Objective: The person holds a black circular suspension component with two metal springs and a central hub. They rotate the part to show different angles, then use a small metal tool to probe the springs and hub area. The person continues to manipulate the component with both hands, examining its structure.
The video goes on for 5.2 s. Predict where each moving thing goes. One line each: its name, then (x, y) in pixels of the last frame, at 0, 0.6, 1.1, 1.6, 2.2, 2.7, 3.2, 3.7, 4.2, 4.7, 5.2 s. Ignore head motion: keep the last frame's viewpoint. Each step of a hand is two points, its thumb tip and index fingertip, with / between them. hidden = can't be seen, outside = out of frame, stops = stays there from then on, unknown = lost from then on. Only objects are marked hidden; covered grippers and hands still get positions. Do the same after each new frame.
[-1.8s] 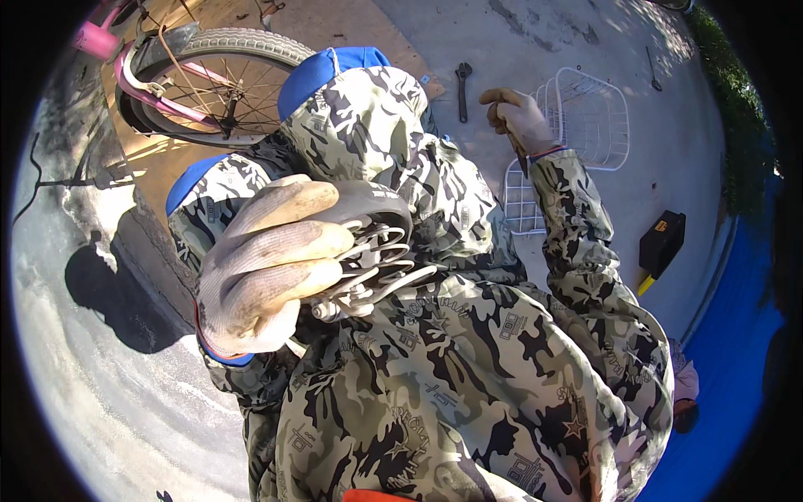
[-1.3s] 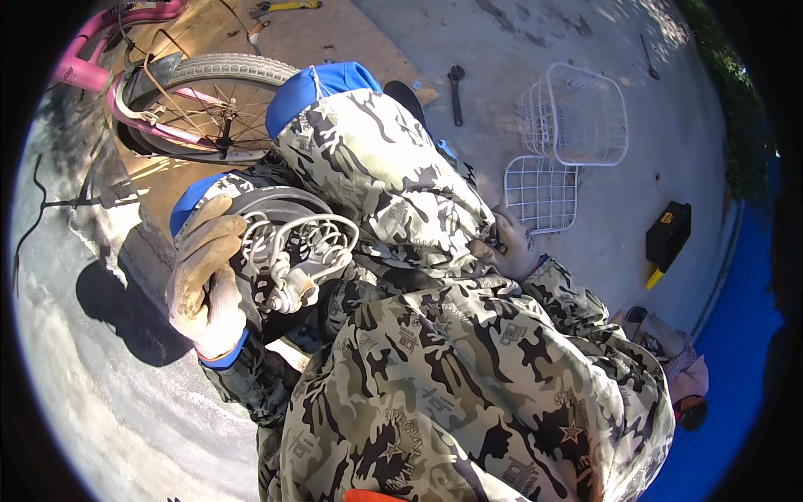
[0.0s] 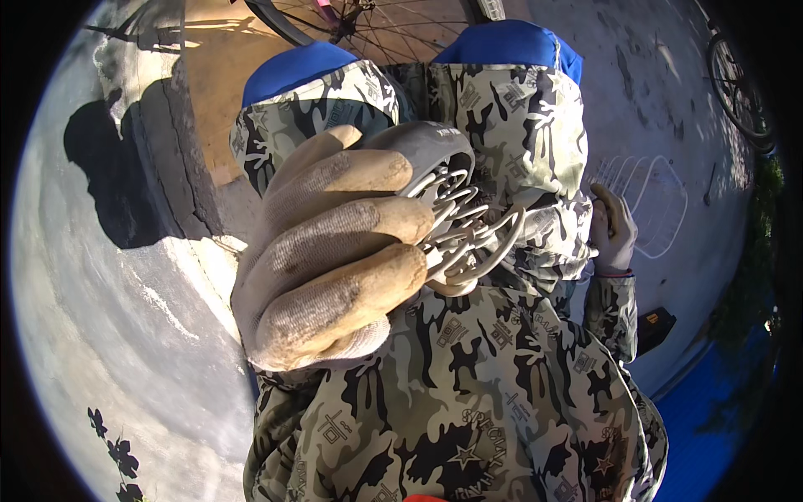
black bicycle saddle with metal springs: (433, 201) (443, 210) (449, 208) (428, 210) (276, 229) (387, 186) (399, 196) (404, 187) (390, 182) (384, 190) (373, 177)
left hand: (385, 286)/(406, 257) (401, 294)/(396, 271) (357, 271)/(389, 256) (359, 272)/(344, 202) (194, 213)/(198, 191) (237, 221)/(249, 192) (246, 227)/(266, 192) (240, 234)/(264, 191) (187, 235)/(226, 173) (209, 168)/(200, 132) (232, 142)/(224, 109)
right hand: (598, 205)/(600, 184) (594, 209)/(594, 189) (591, 211)/(591, 191) (591, 210)/(590, 190) (611, 198)/(614, 176) (614, 205)/(616, 183) (608, 204)/(611, 182) stops

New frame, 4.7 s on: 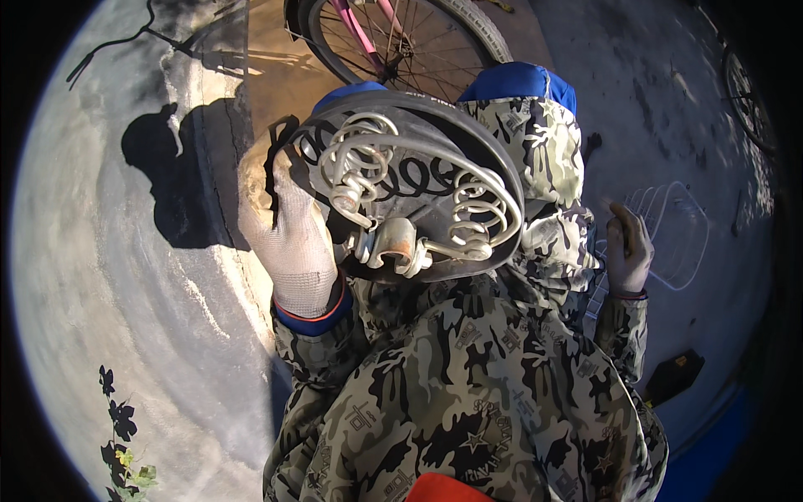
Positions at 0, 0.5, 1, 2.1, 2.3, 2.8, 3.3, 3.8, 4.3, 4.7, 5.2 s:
black bicycle saddle with metal springs: (408, 188) (402, 182) (401, 178) (395, 210) (389, 213) (397, 212) (408, 220) (411, 219) (407, 216) (399, 225) (387, 236)
rusty needle-nose pliers: (622, 226) (619, 226) (625, 227) (622, 211) (597, 189) (571, 173) (555, 184) (562, 185) (564, 187) (553, 203) (563, 220)
left hand: (283, 155)/(279, 131) (301, 142)/(296, 121) (322, 157)/(316, 120) (281, 211)/(289, 205) (282, 209)/(288, 205) (286, 213)/(292, 206) (326, 242)/(334, 239) (327, 249)/(321, 244) (333, 235)/(344, 209) (298, 245)/(318, 229) (269, 264)/(264, 230)
right hand: (617, 225)/(618, 203) (618, 227)/(619, 203) (626, 227)/(625, 204) (754, 247)/(725, 227) (729, 223)/(707, 165) (712, 208)/(697, 84) (636, 215)/(630, 110) (639, 176)/(605, 123) (639, 190)/(615, 126) (619, 242)/(608, 138) (690, 275)/(661, 149)

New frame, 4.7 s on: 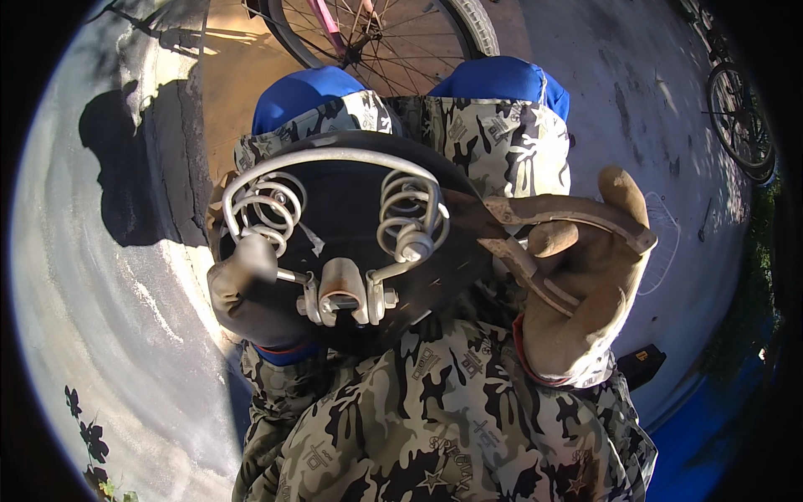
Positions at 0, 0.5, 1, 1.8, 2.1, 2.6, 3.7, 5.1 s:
black bicycle saddle with metal springs: (351, 232) (339, 241) (352, 241) (349, 248) (346, 249) (351, 249) (343, 247) (343, 259)
rusty needle-nose pliers: (533, 238) (542, 257) (566, 317) (501, 289) (507, 301) (514, 307) (534, 334) (520, 290)
left hand: (243, 258)/(265, 236) (213, 279)/(207, 237) (230, 260)/(244, 241) (263, 294)/(255, 256) (246, 288)/(224, 244) (257, 309)/(256, 290) (240, 285)/(246, 250) (226, 297)/(242, 289)
right hand: (606, 299)/(602, 166) (671, 332)/(659, 187) (652, 430)/(697, 268) (516, 414)/(610, 244) (535, 421)/(601, 244) (520, 434)/(626, 249) (581, 421)/(677, 290) (579, 370)/(634, 218)

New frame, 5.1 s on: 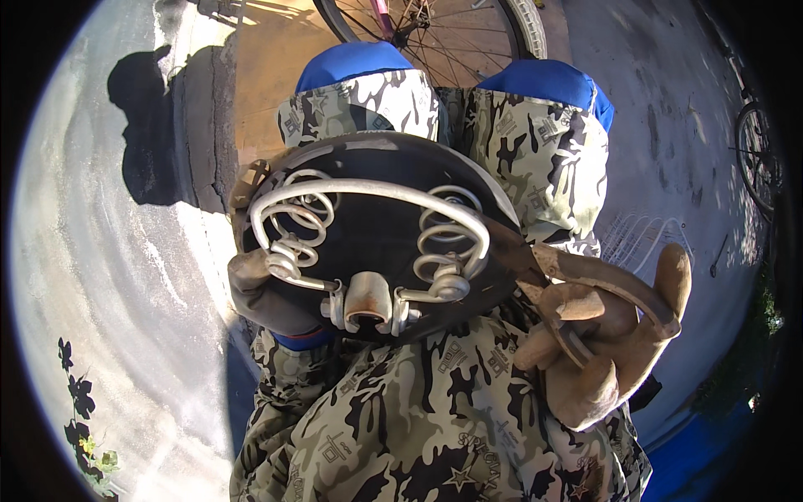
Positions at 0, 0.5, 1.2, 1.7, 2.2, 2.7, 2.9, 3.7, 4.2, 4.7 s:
black bicycle saddle with metal springs: (376, 238) (380, 234) (378, 238) (383, 237) (379, 235) (383, 237) (384, 235) (384, 235) (394, 231) (442, 221)
rusty needle-nose pliers: (565, 289) (552, 288) (559, 285) (564, 270) (571, 256) (560, 246) (561, 247) (569, 250) (573, 248) (630, 238)
left hand: (247, 263)/(266, 256) (249, 247)/(270, 246) (261, 250)/(276, 243) (255, 256)/(271, 241) (231, 246)/(252, 221) (244, 244)/(266, 232) (253, 233)/(263, 231) (260, 231)/(266, 225) (290, 228)/(290, 225) (352, 238)/(343, 214)
right hand: (613, 373)/(673, 235) (578, 392)/(670, 240) (604, 395)/(675, 212) (640, 356)/(667, 163) (642, 347)/(671, 170) (646, 356)/(682, 174) (646, 364)/(684, 180) (654, 362)/(695, 157) (660, 352)/(692, 176) (740, 291)/(757, 193)

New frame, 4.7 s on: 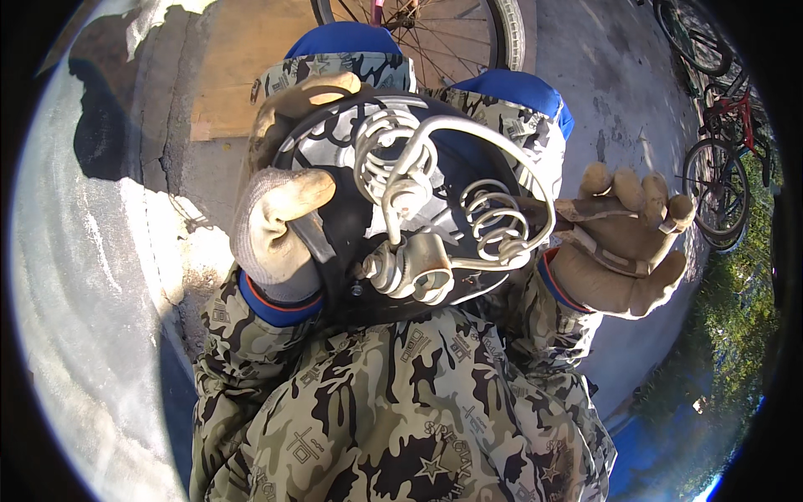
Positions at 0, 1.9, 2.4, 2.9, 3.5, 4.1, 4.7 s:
black bicycle saddle with metal springs: (408, 207) (390, 224) (389, 235) (386, 231) (384, 236) (376, 234) (365, 231)
rusty needle-nose pliers: (590, 228) (562, 234) (556, 228) (551, 223) (474, 170) (551, 143) (510, 199)
left hand: (315, 217)/(312, 190) (301, 220)/(308, 207) (291, 225)/(301, 214) (294, 218)/(304, 209) (309, 210)/(307, 207) (297, 202)/(292, 202) (274, 198)/(270, 194)
right hand: (687, 273)/(703, 197) (647, 239)/(634, 222) (644, 231)/(604, 213) (639, 214)/(595, 189) (506, 78)/(430, 65) (689, 143)/(648, 81) (571, 168)/(522, 127)

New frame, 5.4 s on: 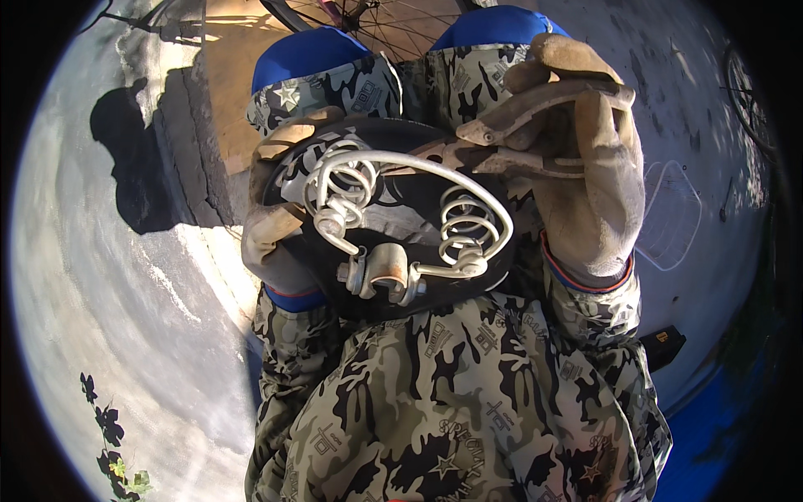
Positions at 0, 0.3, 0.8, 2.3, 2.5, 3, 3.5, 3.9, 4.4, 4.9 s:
black bicycle saddle with metal springs: (386, 217) (385, 216) (398, 214) (390, 220) (392, 220) (387, 224) (396, 220) (395, 223) (398, 230) (411, 234)
rusty needle-nose pliers: (508, 141) (488, 127) (472, 149) (446, 144) (447, 141) (422, 143) (401, 143) (415, 129) (404, 127) (304, 162)
left hand: (288, 203)/(294, 194) (281, 212)/(283, 198) (291, 207)/(298, 190) (287, 200)/(311, 146) (265, 159)/(325, 130) (271, 213)/(318, 157) (310, 213)/(302, 210) (302, 217)/(302, 214) (315, 223)/(313, 222) (327, 221)/(337, 221)
right hand: (640, 124)/(556, 48) (644, 124)/(543, 33) (611, 115)/(496, 63) (566, 148)/(448, 28) (567, 158)/(448, 27) (560, 139)/(451, 1) (522, 99)/outside (496, 86)/outside (465, 69)/outside (418, 51)/(308, 13)

